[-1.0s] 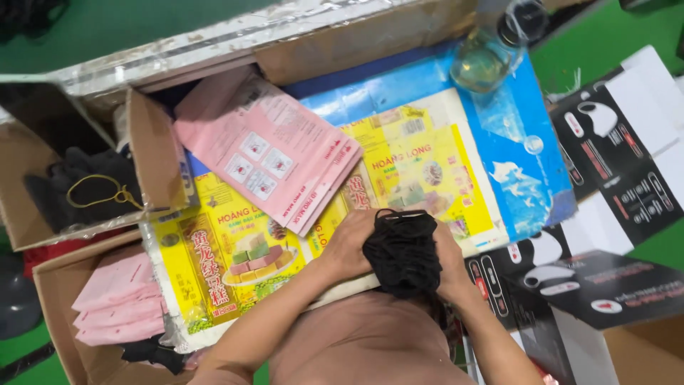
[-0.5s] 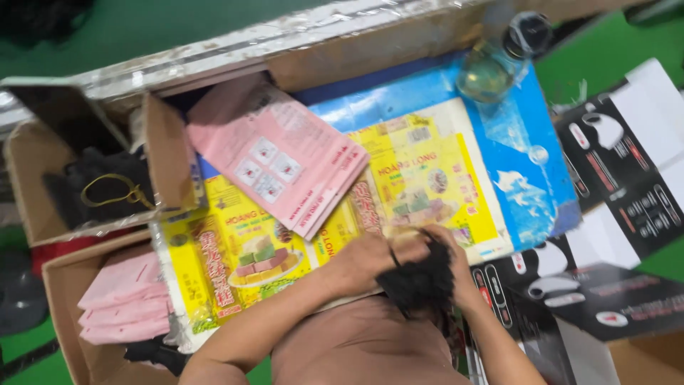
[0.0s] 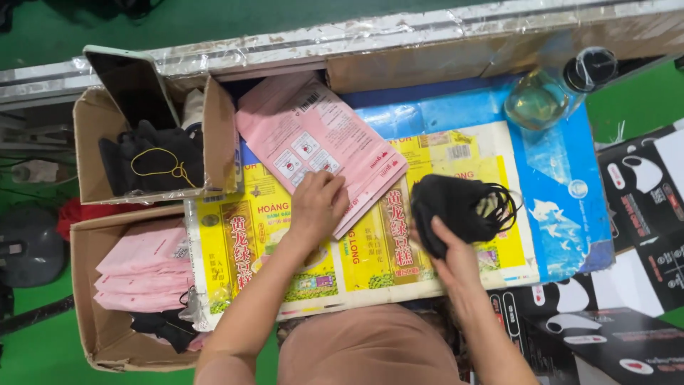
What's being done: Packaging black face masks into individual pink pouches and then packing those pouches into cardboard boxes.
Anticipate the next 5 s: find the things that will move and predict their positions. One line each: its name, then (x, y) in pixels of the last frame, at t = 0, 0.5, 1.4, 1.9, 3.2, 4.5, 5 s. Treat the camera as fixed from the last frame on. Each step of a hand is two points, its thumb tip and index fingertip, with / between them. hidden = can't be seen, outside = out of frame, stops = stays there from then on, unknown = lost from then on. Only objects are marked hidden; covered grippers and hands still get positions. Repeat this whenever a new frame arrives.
stack of black face masks: (457, 212) (434, 202) hidden hidden hidden hidden hidden
pink pouch: (321, 152) (343, 168) (408, 246) (468, 293) (474, 291) hidden (528, 192)
stack of black face masks: hidden hidden hidden hidden hidden outside (409, 238)
left hand: (344, 191)/(343, 183) (370, 218)/(367, 219) (438, 300)/(439, 278) (470, 303)/(477, 269) (438, 264)/(431, 259) (366, 2)/outside (393, 277)/(392, 182)
right hand: (437, 220)/(430, 209) (411, 225)/(412, 208) (447, 282)/(450, 254) (455, 304)/(454, 288) (493, 327)/(499, 328) unknown

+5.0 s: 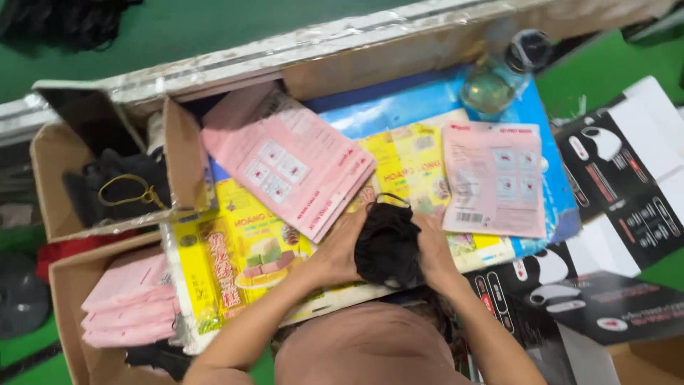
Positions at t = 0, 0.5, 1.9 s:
stack of black face masks: (388, 245) (387, 256) (429, 225)
left hand: (376, 285)/(364, 195) (354, 307)/(367, 250) (323, 232)/(320, 221)
right hand: (422, 250)/(417, 223) (411, 284)/(417, 248) (405, 269)/(403, 238)

